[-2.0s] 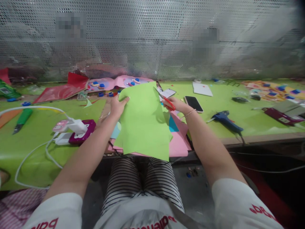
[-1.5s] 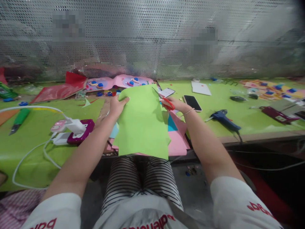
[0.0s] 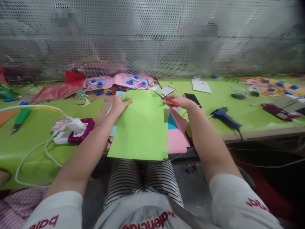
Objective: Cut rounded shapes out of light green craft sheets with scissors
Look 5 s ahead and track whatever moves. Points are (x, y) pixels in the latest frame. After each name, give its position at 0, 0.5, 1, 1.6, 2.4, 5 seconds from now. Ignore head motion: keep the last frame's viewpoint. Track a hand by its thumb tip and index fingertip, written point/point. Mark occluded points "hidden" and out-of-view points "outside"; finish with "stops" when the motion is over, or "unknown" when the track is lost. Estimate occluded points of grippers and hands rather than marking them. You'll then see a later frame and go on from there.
light green craft sheet: (140, 124) (140, 126) (139, 127) (141, 113) (142, 112) hidden
left hand: (134, 101)/(130, 100) (134, 101)/(131, 100) (135, 104)/(132, 101) (125, 95)/(121, 92) (125, 94)/(121, 91) unknown
right hand: (160, 102)/(167, 106) (160, 104)/(168, 106) (161, 105)/(167, 107) (161, 94)/(164, 101) (157, 96)/(163, 102) (156, 98)/(162, 102)

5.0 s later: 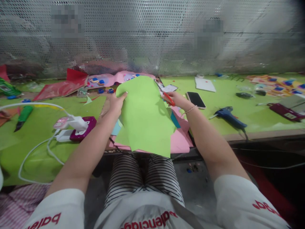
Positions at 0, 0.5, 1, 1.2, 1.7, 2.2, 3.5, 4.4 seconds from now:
red-handled scissors: (165, 95) (169, 93) (169, 100) stops
right hand: (158, 97)/(165, 101) (164, 96)/(172, 98) (166, 103)/(170, 103) (165, 103)/(171, 103) (163, 104)/(172, 104) stops

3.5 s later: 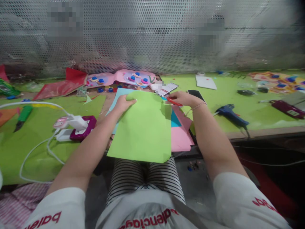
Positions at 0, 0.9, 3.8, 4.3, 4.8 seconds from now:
light green craft sheet: (142, 125) (142, 126) (141, 89) (155, 110) (143, 122)
red-handled scissors: (169, 99) (169, 99) (181, 81) (186, 81) (167, 88)
right hand: (164, 104)/(173, 103) (163, 104)/(173, 103) (170, 88)/(176, 86) (176, 88)/(181, 87) (160, 99)/(163, 95)

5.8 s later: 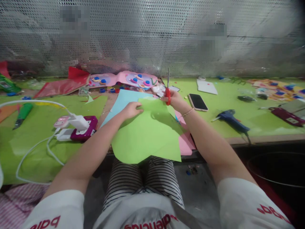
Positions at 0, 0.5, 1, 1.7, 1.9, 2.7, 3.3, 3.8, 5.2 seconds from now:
light green craft sheet: (147, 129) (147, 120) (147, 120) (148, 121) (148, 121) (148, 124) (149, 125) (150, 126) (149, 128)
red-handled scissors: (168, 90) (174, 93) (171, 99) (171, 99) (171, 99) (175, 100) (176, 101) (178, 101) (178, 103)
left hand: (144, 111)/(141, 111) (137, 99)/(132, 104) (138, 99)/(131, 103) (138, 99)/(132, 103) (139, 99)/(132, 104) (140, 102)/(135, 106) (142, 103)/(136, 107) (145, 104)/(139, 108) (146, 106)/(142, 109)
right hand: (157, 99)/(165, 96) (169, 96)/(175, 96) (168, 101)/(172, 102) (166, 102)/(169, 103) (167, 102)/(170, 104) (170, 103)/(174, 106) (171, 105)/(172, 105) (173, 105)/(174, 106) (175, 106)/(175, 106)

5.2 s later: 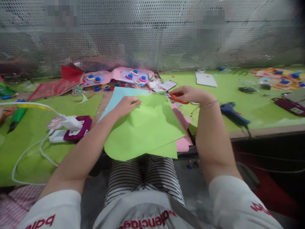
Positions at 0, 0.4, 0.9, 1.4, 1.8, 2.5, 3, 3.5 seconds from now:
light green craft sheet: (145, 126) (145, 126) (145, 118) stops
red-handled scissors: (173, 98) (173, 97) (174, 85) (166, 90) stops
left hand: (141, 103)/(136, 107) (140, 103)/(137, 107) (135, 97)/(131, 102) stops
right hand: (170, 102)/(171, 101) (170, 101)/(172, 101) (172, 90)/(178, 92) (164, 94)/(167, 94) (163, 95)/(167, 95) (163, 95)/(168, 97) (162, 95)/(166, 97) (163, 95)/(165, 97)

